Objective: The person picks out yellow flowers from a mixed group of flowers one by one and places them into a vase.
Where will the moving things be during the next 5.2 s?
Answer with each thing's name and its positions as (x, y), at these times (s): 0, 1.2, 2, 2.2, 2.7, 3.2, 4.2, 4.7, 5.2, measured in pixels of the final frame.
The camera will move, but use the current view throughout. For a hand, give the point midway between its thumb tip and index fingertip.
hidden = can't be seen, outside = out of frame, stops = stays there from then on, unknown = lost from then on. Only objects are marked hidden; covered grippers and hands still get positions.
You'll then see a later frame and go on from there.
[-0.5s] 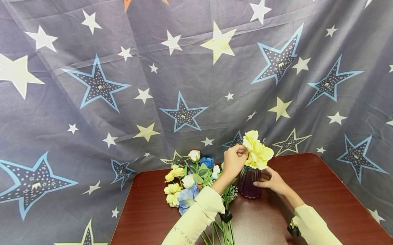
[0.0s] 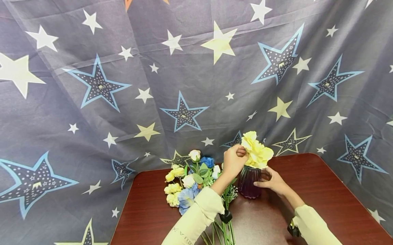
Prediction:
yellow flower with a large bloom: (250, 142) (242, 145) stops
left hand: (242, 152) (235, 157) (231, 156) (228, 154) (205, 149) (182, 159) (167, 194) (171, 208) (180, 212)

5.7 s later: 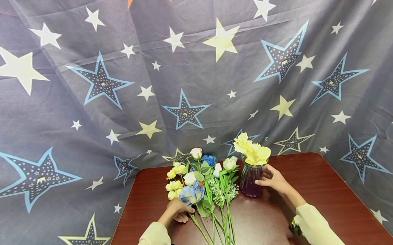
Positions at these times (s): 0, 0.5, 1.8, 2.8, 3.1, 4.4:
yellow rose spray with several blooms: (176, 186) (176, 186) (178, 182) (178, 181) (177, 180) (178, 169)
left hand: (186, 211) (186, 208) (183, 203) (186, 201) (185, 200) (182, 189)

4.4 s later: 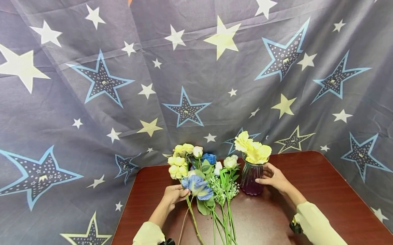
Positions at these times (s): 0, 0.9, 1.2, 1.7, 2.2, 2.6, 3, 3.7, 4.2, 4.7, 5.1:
yellow rose spray with several blooms: (179, 167) (192, 162) (194, 160) (197, 158) (200, 155) (202, 152) (206, 147) (209, 136) (210, 129) (210, 120) (203, 112)
left hand: (183, 188) (195, 183) (198, 182) (200, 180) (200, 182) (201, 179) (203, 174) (211, 163) (213, 156) (212, 150) (207, 142)

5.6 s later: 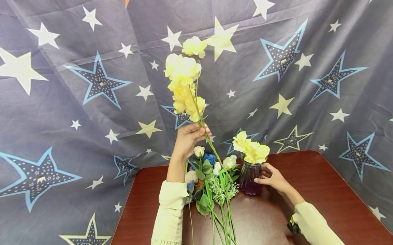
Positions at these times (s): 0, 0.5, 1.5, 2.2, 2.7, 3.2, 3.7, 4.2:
yellow rose spray with several blooms: (189, 95) (188, 88) (197, 92) (209, 105) (220, 106) (229, 109) (241, 118) (246, 122)
left hand: (202, 128) (205, 120) (213, 120) (221, 129) (228, 132) (233, 137) (240, 144) (242, 149)

